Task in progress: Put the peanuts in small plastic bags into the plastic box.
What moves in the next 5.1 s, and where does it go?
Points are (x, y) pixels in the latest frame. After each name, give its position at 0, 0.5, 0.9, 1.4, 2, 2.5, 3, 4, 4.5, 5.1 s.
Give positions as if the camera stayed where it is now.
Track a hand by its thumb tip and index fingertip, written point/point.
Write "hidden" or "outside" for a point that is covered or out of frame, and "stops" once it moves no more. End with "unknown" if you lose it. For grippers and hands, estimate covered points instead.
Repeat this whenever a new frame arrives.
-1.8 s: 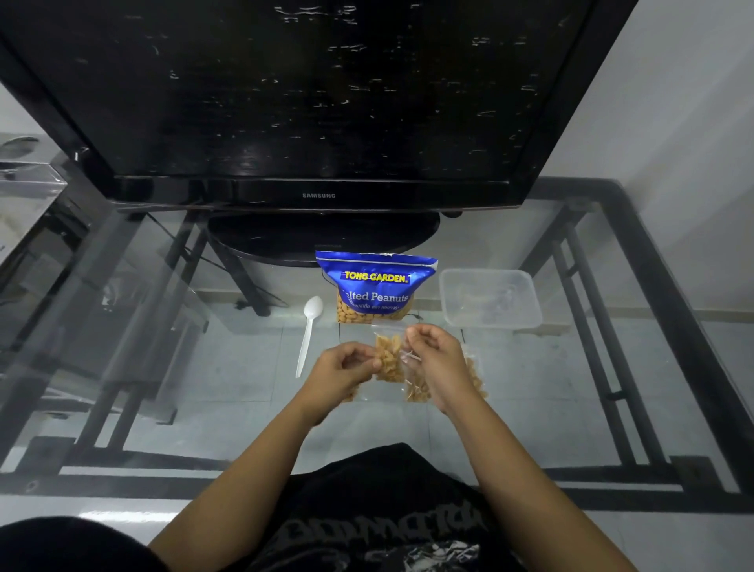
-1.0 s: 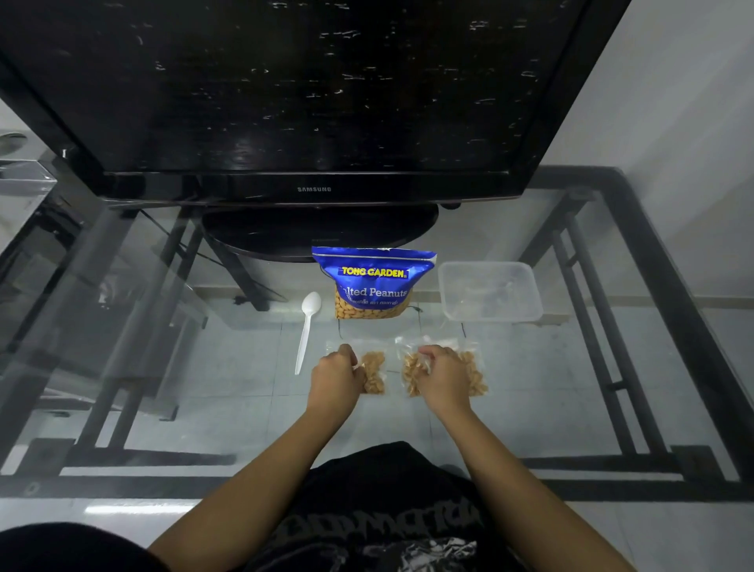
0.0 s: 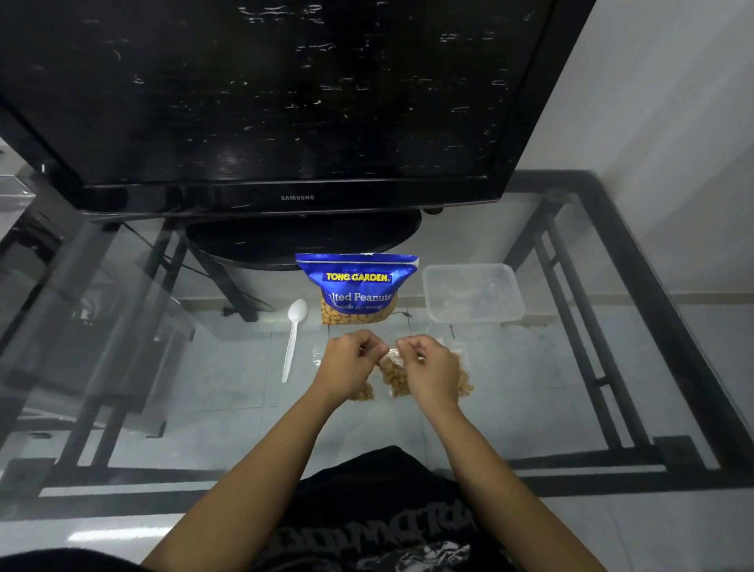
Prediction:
small clear bag of peanuts: (395, 373) (393, 365) (382, 381) (377, 388) stops
small clear bag of peanuts: hidden (425, 387) (427, 365) (420, 366) (397, 371) (400, 367) (403, 361) hidden hidden hidden
small clear bag of peanuts: (462, 377) (462, 377) (462, 377) (462, 377) (462, 377) (462, 377) (455, 376) (441, 375) (462, 367) (461, 363)
left hand: (383, 344)/(381, 349) (387, 367)/(383, 365) (381, 371)/(373, 365) (379, 348)/(366, 338) (392, 343)/(393, 344) (383, 339)/(376, 345) (403, 366)/(394, 367) (434, 344)/(433, 343) (452, 338)/(454, 340) (441, 337)/(437, 338)
right hand: (401, 340)/(398, 345) (407, 331)/(399, 335) (429, 367)/(429, 357) (411, 365)/(411, 350) (397, 343)/(395, 344) (407, 333)/(405, 336) (425, 334)/(427, 331) (436, 365)/(452, 347) (461, 335)/(457, 340) (461, 330)/(456, 337)

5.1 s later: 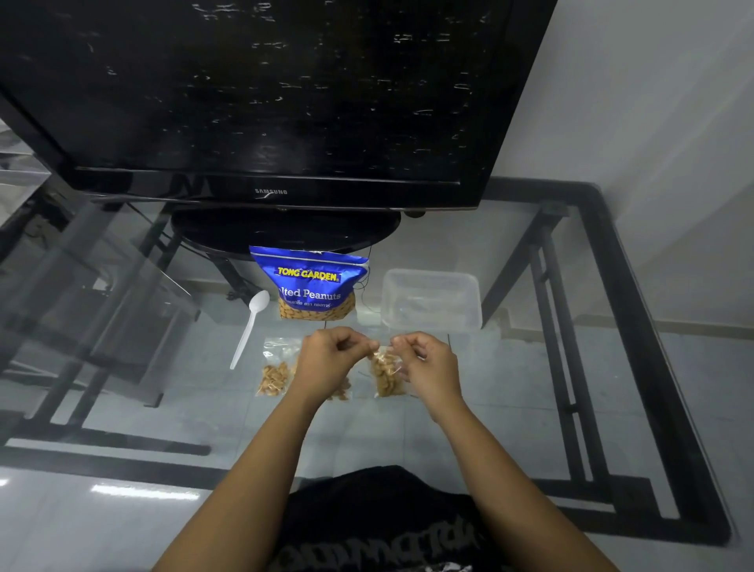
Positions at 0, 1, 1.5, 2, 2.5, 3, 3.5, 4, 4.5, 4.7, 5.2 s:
small clear bag of peanuts: (303, 368) (303, 368) (303, 368) (303, 368) (303, 368) (303, 368) (303, 368) (303, 368) (309, 371) (308, 369) (332, 375)
small clear bag of peanuts: (388, 370) (363, 372) (367, 379) (367, 379) (367, 379) (367, 379) (367, 379) (367, 379) (361, 371) (361, 371) (370, 377)
clear plastic box lid: (431, 300) (431, 300) (431, 300) (431, 294) (476, 291) (531, 296) (509, 308) stops
left hand: (373, 342)/(370, 343) (357, 378)/(345, 376) (392, 304)/(372, 295) (395, 301)/(374, 290) (434, 249)/(431, 231) (401, 290)/(381, 279) (382, 293)/(377, 292) (384, 311)/(371, 310) (316, 375)/(291, 361) (319, 372)/(284, 349) (347, 369)/(330, 369)
right hand: (397, 337)/(391, 344) (382, 345)/(393, 335) (467, 312)/(496, 298) (466, 309)/(484, 294) (503, 299)/(528, 271) (553, 313)/(562, 295) (522, 320)/(547, 309) (486, 324)/(492, 304) (359, 383)/(367, 372) (352, 387)/(361, 371) (363, 393)/(377, 367)

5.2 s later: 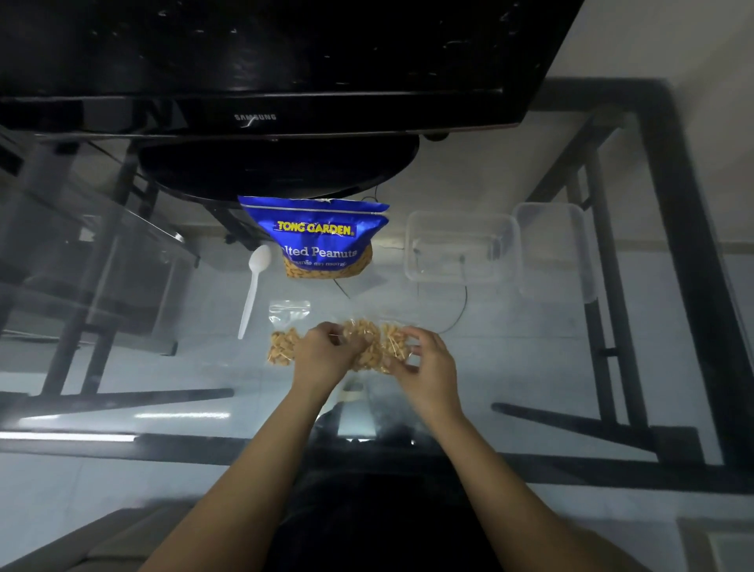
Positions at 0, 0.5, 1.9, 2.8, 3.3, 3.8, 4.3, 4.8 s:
small clear bag of peanuts: (284, 340) (284, 340) (284, 340) (284, 340) (285, 340) (283, 345) (388, 308) (457, 262)
small clear bag of peanuts: (351, 339) (395, 351) (439, 258) (433, 259) (433, 259) (433, 259) (433, 259) hidden
small clear bag of peanuts: (368, 344) (406, 352) (451, 260) (450, 260) (450, 260) (450, 260) (450, 260) hidden
small clear bag of peanuts: (396, 343) (431, 356) (469, 259) (484, 263) stops
left hand: (370, 335)/(349, 334) (405, 345)/(396, 340) (424, 252)/(421, 236) (330, 319)/(330, 312) (277, 330)/(259, 328) (289, 338)/(280, 344) (385, 303)/(384, 301) (458, 258)/(448, 255)
right hand: (390, 360)/(403, 329) (418, 365)/(435, 336) (473, 261)/(470, 234) (373, 331)/(371, 312) (333, 360)/(346, 317) (332, 362)/(346, 317) (462, 284)/(478, 256) (509, 270)/(526, 240)

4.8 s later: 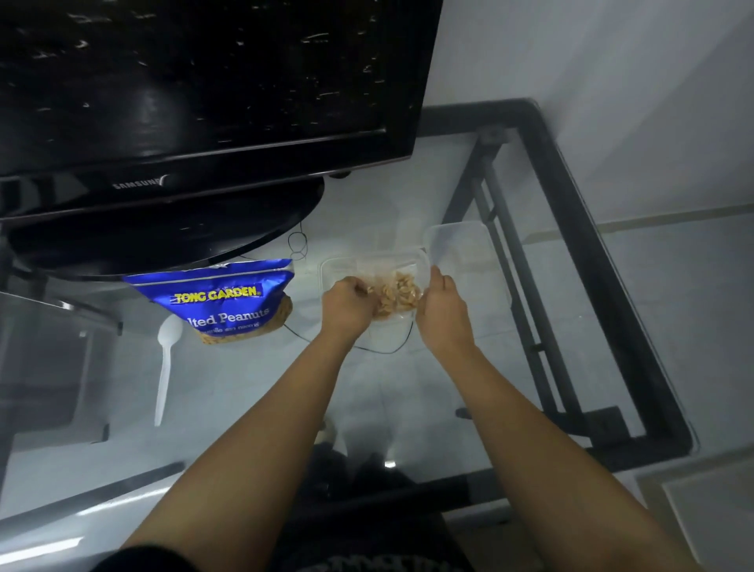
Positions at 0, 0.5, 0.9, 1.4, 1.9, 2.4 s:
clear plastic box lid: (468, 269) (468, 269) (469, 268) (458, 217) (373, 281) (377, 287)
left hand: (377, 293)/(368, 291) (363, 293)/(357, 279) (322, 310)/(312, 276) (325, 300)/(317, 279) (320, 288)/(314, 284) (330, 291)/(315, 287)
right hand: (428, 295)/(438, 262) (424, 289)/(439, 261) (460, 298)/(510, 276) (500, 238)/(516, 223) (421, 263)/(423, 244) (432, 276)/(433, 261)

